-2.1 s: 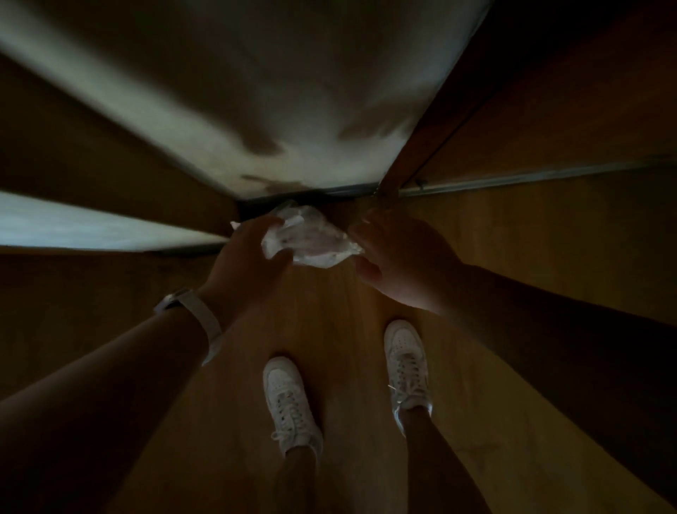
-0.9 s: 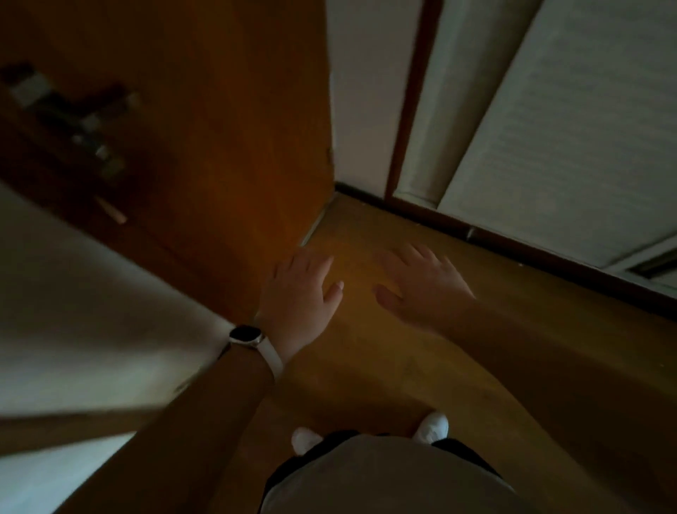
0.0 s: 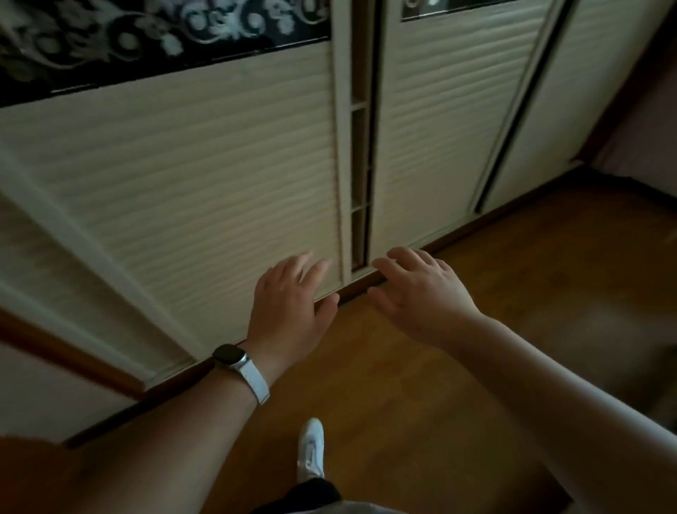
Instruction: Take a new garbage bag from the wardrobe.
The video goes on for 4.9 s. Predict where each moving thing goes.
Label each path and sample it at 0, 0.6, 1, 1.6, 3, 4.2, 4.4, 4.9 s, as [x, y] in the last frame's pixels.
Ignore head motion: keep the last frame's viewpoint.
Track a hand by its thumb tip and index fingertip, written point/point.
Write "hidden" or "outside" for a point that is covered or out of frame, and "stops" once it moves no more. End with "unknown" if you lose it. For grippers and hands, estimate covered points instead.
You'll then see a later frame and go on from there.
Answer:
white sliding wardrobe door with floral band: [577, 90] [577, 90] [577, 90] [577, 90] [577, 90] outside outside outside
left hand: [334, 293]/[324, 262] [401, 183]/[407, 167] [482, 172]/[490, 156] [604, 122]/[603, 111] [613, 46]/[606, 41] outside outside outside
right hand: [369, 289]/[373, 263] [435, 184]/[450, 168] [518, 178]/[535, 165] [650, 122]/[656, 117] [649, 37]/[648, 32] outside outside outside

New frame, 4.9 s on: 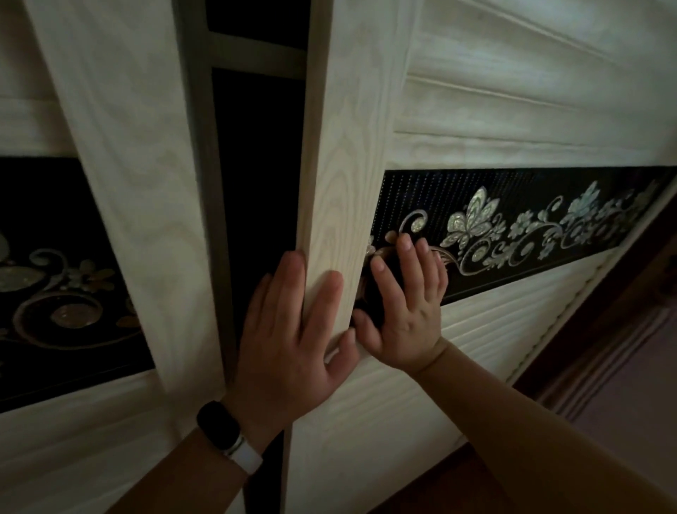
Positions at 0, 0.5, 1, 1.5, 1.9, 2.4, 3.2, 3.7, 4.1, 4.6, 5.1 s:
white sliding wardrobe door with floral band: [481, 254] [523, 246] [562, 237] [555, 234] [560, 236] [562, 281] stops
blue plastic garbage bag: hidden hidden [325, 269] [325, 269] [325, 269] [325, 269] [325, 269] [323, 279] [362, 314] [476, 427] outside
left hand: [351, 325]/[332, 270] [437, 300]/[436, 249] [514, 277]/[522, 231] [520, 276]/[530, 230] [520, 276]/[530, 230] [381, 317]/[356, 287] [309, 395]/[300, 371] [331, 363]/[329, 352] [398, 367]/[392, 362] [606, 484]/[573, 468] outside
right hand: [356, 303]/[378, 245] [438, 278]/[463, 229] [509, 258]/[532, 218] [525, 256]/[544, 218] [526, 254]/[543, 221] [491, 302]/[483, 287] [393, 314]/[395, 296] [385, 329]/[380, 325] [435, 367]/[435, 369] [647, 502]/[648, 503] outside

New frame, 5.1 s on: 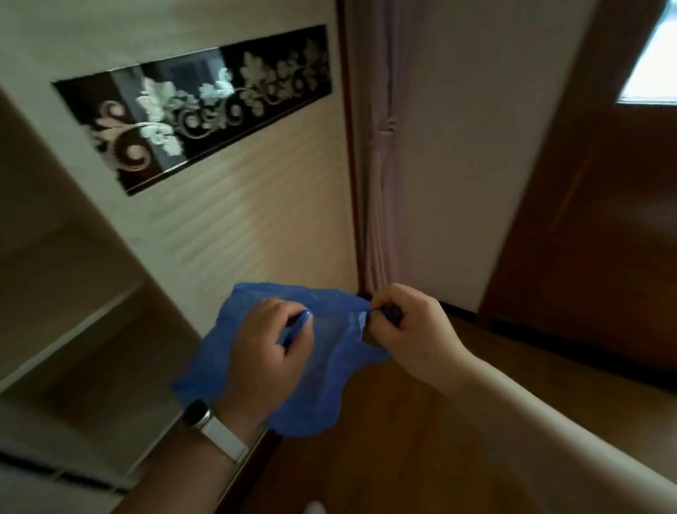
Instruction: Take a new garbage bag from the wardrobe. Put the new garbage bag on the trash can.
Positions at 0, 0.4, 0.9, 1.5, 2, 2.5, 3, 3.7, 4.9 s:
blue plastic garbage bag: [301, 360] [527, 317] outside outside outside outside hidden hidden hidden
left hand: [307, 314]/[304, 317] [512, 290]/[507, 293] outside outside outside outside unknown
right hand: [374, 314]/[372, 316] [578, 321]/[579, 315] outside outside outside outside unknown

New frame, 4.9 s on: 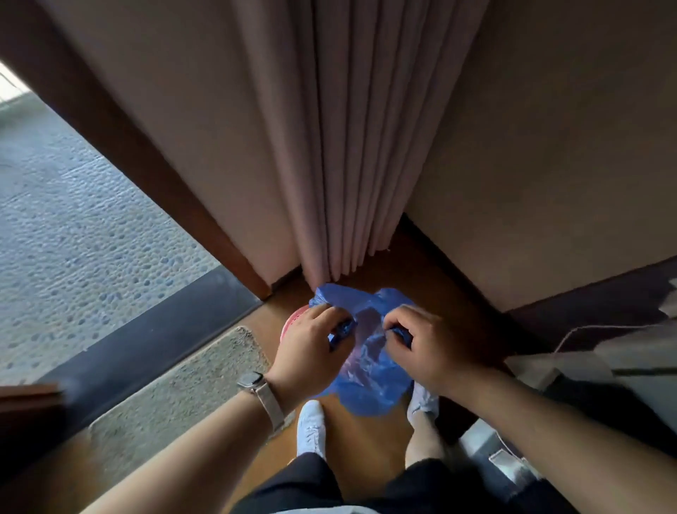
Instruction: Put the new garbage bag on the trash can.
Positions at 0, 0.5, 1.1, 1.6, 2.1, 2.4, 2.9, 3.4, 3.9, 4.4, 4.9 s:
blue plastic garbage bag: [365, 350] [353, 309] [354, 361] [357, 386] [329, 357] [326, 357] [315, 356] [309, 365] [321, 365] [329, 360] [319, 349]
left hand: [350, 328]/[349, 327] [340, 321]/[341, 321] [335, 378]/[337, 380] [335, 374]/[333, 363] [294, 344]/[301, 340] [292, 356]/[294, 350] [276, 371]/[279, 365] [274, 372]/[277, 366] [299, 349]/[301, 344] [317, 345]/[322, 340] [303, 353]/[306, 347]
right hand: [394, 333]/[390, 331] [371, 319]/[369, 320] [359, 373]/[357, 373] [333, 372]/[330, 372] [329, 353]/[323, 317] [337, 359]/[330, 319] [324, 360]/[310, 341] [314, 365]/[301, 355] [339, 362]/[326, 347] [344, 374]/[332, 353] [330, 335]/[330, 335]

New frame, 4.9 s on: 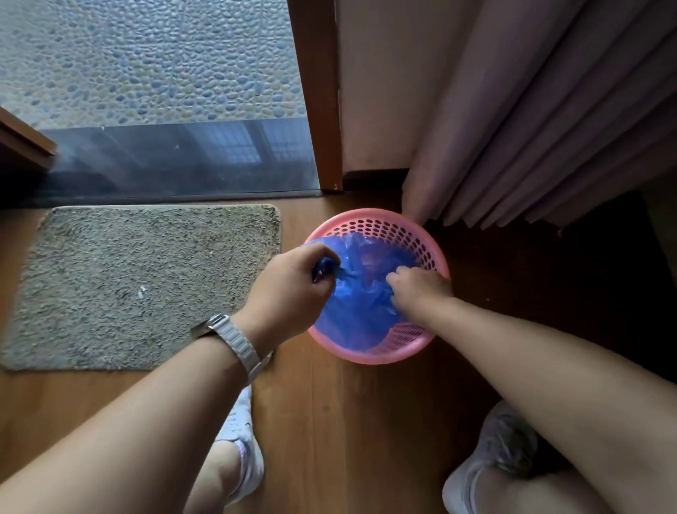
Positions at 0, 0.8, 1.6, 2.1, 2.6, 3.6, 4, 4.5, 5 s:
blue plastic garbage bag: [360, 291] [371, 314] [377, 304] [371, 290] [380, 296] [375, 299] [373, 303] [376, 280] [375, 258]
pink perforated trash can: [374, 286] [374, 286] [374, 286] [374, 286] [374, 286] [374, 286] [374, 286] [374, 286] [379, 264]
left hand: [328, 270]/[341, 263] [353, 299]/[362, 291] [288, 317]/[285, 296] [369, 358]/[351, 344] [310, 338]/[309, 333] [325, 369]/[323, 368] [317, 370]/[313, 378] [317, 338]/[315, 322] [325, 293]/[307, 248]
right hand: [391, 285]/[390, 285] [391, 303]/[394, 313] [523, 316]/[533, 321] [408, 334]/[394, 323] [450, 302]/[440, 304] [439, 357]/[430, 337] [442, 365]/[443, 363] [419, 324]/[433, 315] [434, 286]/[448, 253]

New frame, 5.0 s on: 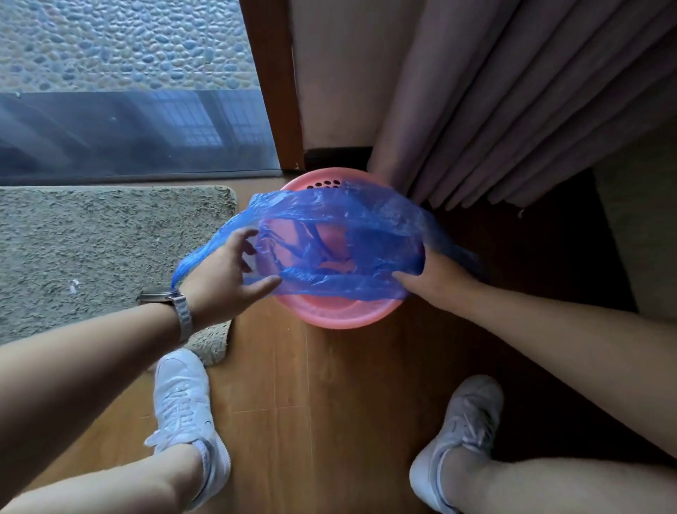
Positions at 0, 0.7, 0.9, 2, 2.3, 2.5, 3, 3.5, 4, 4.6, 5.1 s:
blue plastic garbage bag: [333, 242] [337, 261] [335, 262] [334, 244] [339, 272] [335, 289] [309, 324] [307, 332] [308, 332] [310, 349] [305, 333]
pink perforated trash can: [338, 248] [348, 298] [347, 274] [337, 256] [335, 279] [330, 292] [304, 319] [292, 320] [296, 315] [308, 331] [310, 320]
left hand: [279, 281]/[257, 232] [270, 334]/[272, 325] [256, 331]/[272, 320] [273, 241]/[257, 222] [275, 231]/[271, 230] [273, 229]/[269, 237] [259, 245]/[255, 262] [245, 268]/[235, 274] [313, 257]/[314, 234] [345, 265]/[321, 257] [321, 258]/[323, 226]
right hand: [395, 270]/[409, 235] [404, 309]/[418, 261] [414, 310]/[412, 285] [404, 260]/[405, 253] [409, 269]/[411, 262] [401, 274]/[399, 261] [354, 263]/[368, 271] [378, 264]/[375, 283] [362, 274]/[370, 259] [350, 273]/[365, 278] [361, 293]/[372, 271]

